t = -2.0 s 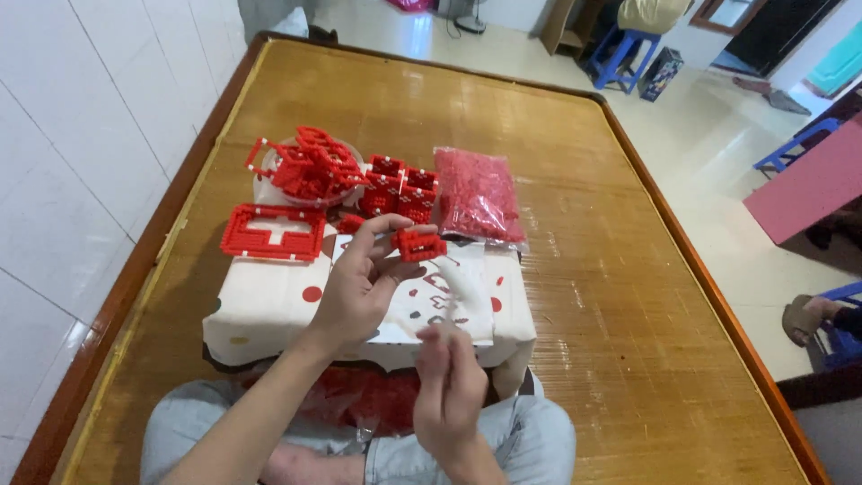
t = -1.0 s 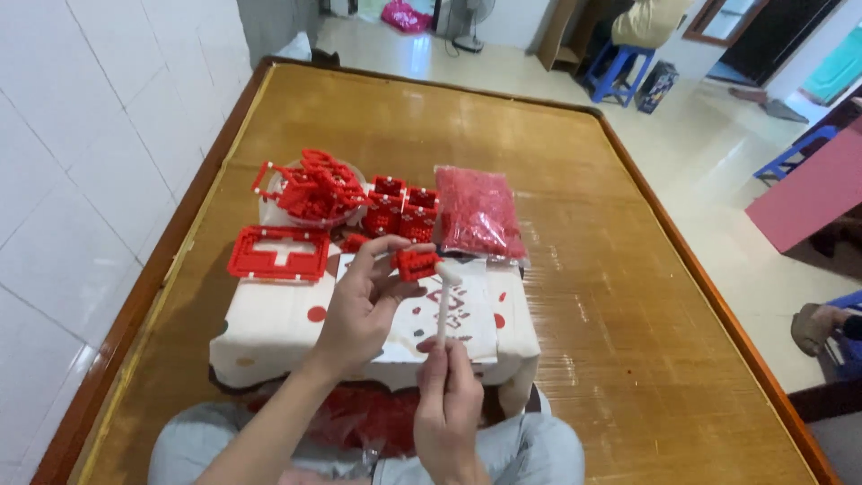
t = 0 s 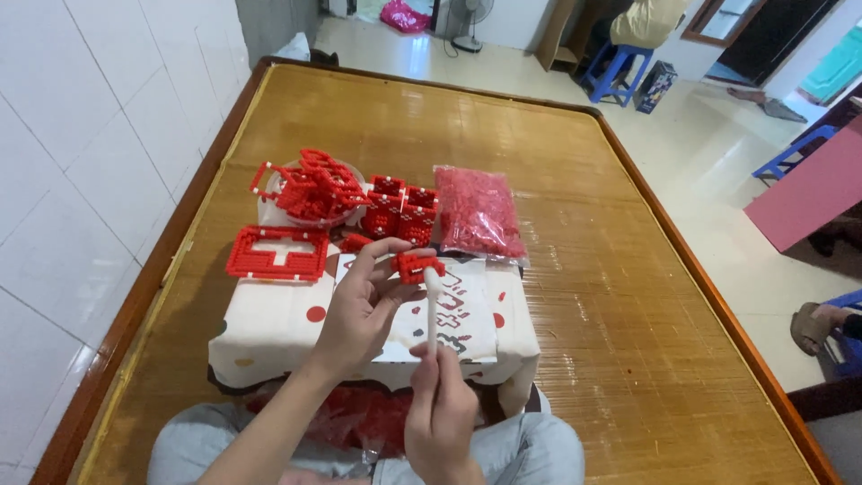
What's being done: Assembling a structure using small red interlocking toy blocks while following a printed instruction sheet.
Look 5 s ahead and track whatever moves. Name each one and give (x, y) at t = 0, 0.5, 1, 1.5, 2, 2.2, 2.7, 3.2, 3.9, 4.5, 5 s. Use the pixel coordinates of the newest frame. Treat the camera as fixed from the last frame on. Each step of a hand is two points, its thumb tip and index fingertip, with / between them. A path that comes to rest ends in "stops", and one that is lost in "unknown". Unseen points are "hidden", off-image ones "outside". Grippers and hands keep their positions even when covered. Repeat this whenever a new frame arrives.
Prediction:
small red block assembly: (419, 267) (416, 266) (415, 281) (409, 295) (410, 295) (411, 295) (407, 296) (409, 296) (407, 290) (400, 292) (400, 286)
small white toy hammer: (432, 304) (440, 306) (433, 309) (419, 312) (412, 312) (409, 313) (422, 305) (428, 308) (454, 277) (436, 283) (435, 287)
left hand: (409, 286)/(412, 250) (404, 289)/(410, 249) (417, 296)/(421, 275) (409, 307)/(405, 283) (406, 306)/(405, 284) (400, 308)/(405, 286) (407, 307)/(405, 284) (407, 305)/(403, 281) (407, 299)/(399, 281) (398, 301)/(397, 286) (394, 298)/(395, 280)
right hand: (432, 361)/(413, 357) (439, 363)/(420, 358) (435, 349)/(419, 363) (423, 346)/(412, 364) (418, 345)/(404, 358) (419, 345)/(404, 354) (430, 337)/(412, 347) (439, 332)/(420, 350) (467, 302)/(454, 313) (460, 288)/(457, 290) (454, 294)/(457, 289)

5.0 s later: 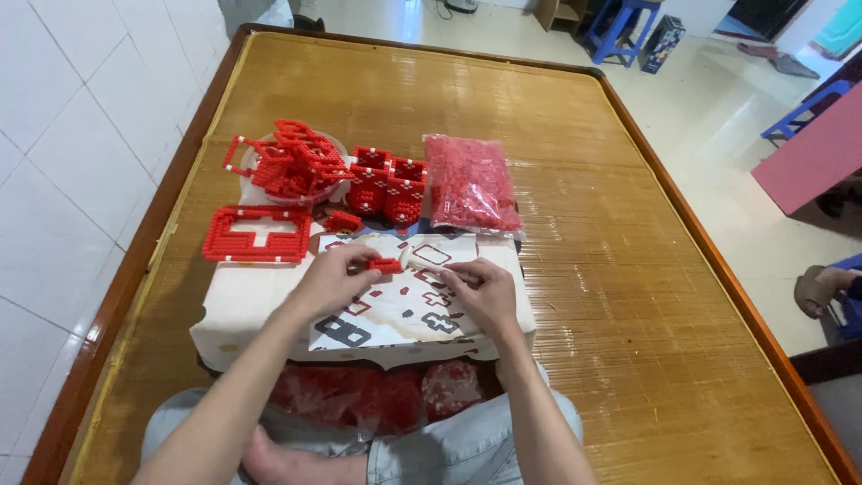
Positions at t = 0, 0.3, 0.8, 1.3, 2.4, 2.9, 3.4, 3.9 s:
small red block assembly: (385, 265) (377, 219) (377, 224) stops
small white toy hammer: (423, 265) (425, 265) (427, 266) (427, 265) (441, 260) (442, 256) stops
left hand: (379, 278)/(381, 259) (372, 226)/(376, 206) (369, 232)/(375, 216) (375, 225)/(381, 220) (343, 248)/(345, 243) (341, 251)/(339, 238) (340, 252)/(347, 234) (347, 251)/(347, 249)
right hand: (443, 272)/(447, 266) (444, 273)/(448, 267) (447, 274)/(450, 267) (445, 273)/(450, 268) (461, 263)/(466, 257) stops

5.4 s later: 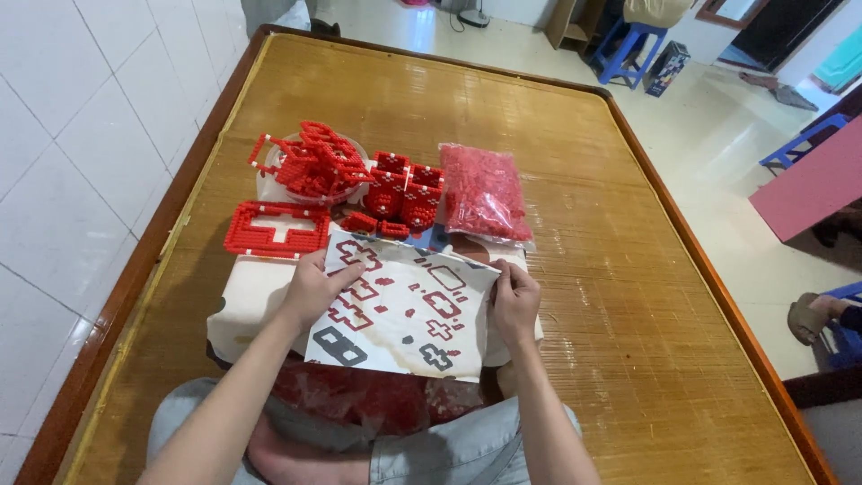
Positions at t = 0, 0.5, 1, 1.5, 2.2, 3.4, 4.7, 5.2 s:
printed instruction sheet: (403, 304) (401, 302) (398, 299) (395, 297) (401, 296) (372, 255) (415, 274) (423, 276)
left hand: (365, 268)/(359, 264) (354, 267)/(349, 265) (355, 265)/(349, 266) (352, 262)/(349, 256) (358, 255)/(348, 267) (253, 161)/(275, 188) (316, 222)/(305, 206) (377, 274)/(374, 240)
right hand: (505, 259)/(488, 267) (505, 256)/(486, 275) (499, 262)/(484, 283) (490, 263)/(480, 277) (493, 261)/(478, 273) (467, 305)/(475, 276) (484, 293)/(490, 272) (480, 295)/(495, 284)

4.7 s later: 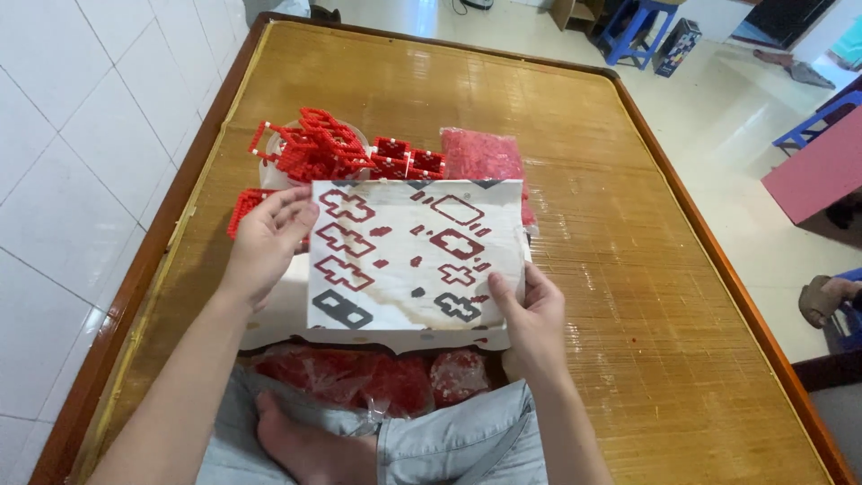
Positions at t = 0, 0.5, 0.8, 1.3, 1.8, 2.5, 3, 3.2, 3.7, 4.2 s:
small white toy hammer: hidden hidden hidden hidden hidden (513, 236) (438, 249) (435, 250) (432, 261) (432, 261)
printed instruction sheet: (415, 256) (424, 259) (414, 264) (405, 265) (405, 262) (406, 269) stops
left hand: (316, 206)/(306, 190) (378, 257)/(375, 224) (394, 272)/(404, 252) (407, 275)/(410, 247) (405, 275)/(411, 257) (411, 291)/(417, 279) (411, 290)/(418, 280) (411, 288)/(418, 278) (400, 276)/(408, 263) (400, 275)/(405, 268)
right hand: (484, 274)/(490, 253) (482, 278)/(498, 267) (469, 274)/(490, 261) (465, 267)/(468, 247) (443, 307)/(451, 251) (506, 250)/(505, 235) (439, 262)/(433, 257) (435, 264)/(430, 255) (361, 354)/(351, 348) (342, 391)/(335, 402)

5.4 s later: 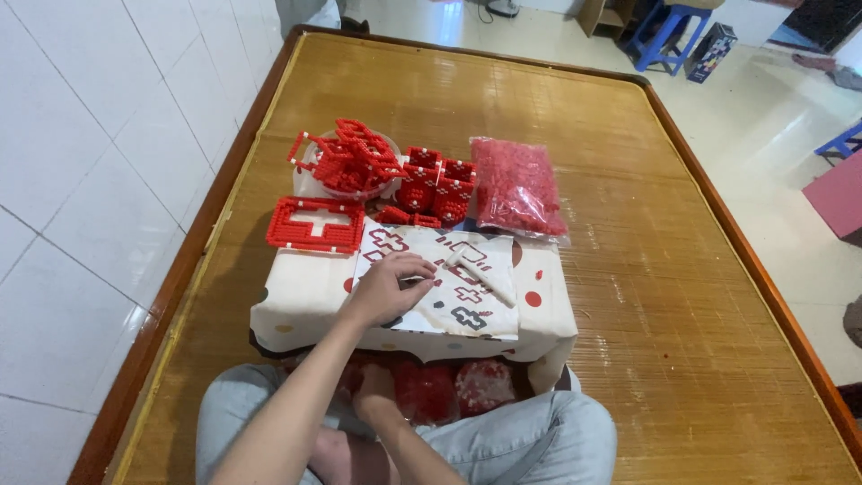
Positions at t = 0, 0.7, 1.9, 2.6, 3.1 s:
right hand: (358, 392)/(354, 390) (364, 379)/(360, 362) (450, 274)/(451, 264) (491, 395)/(467, 384) (488, 382)/(487, 385)

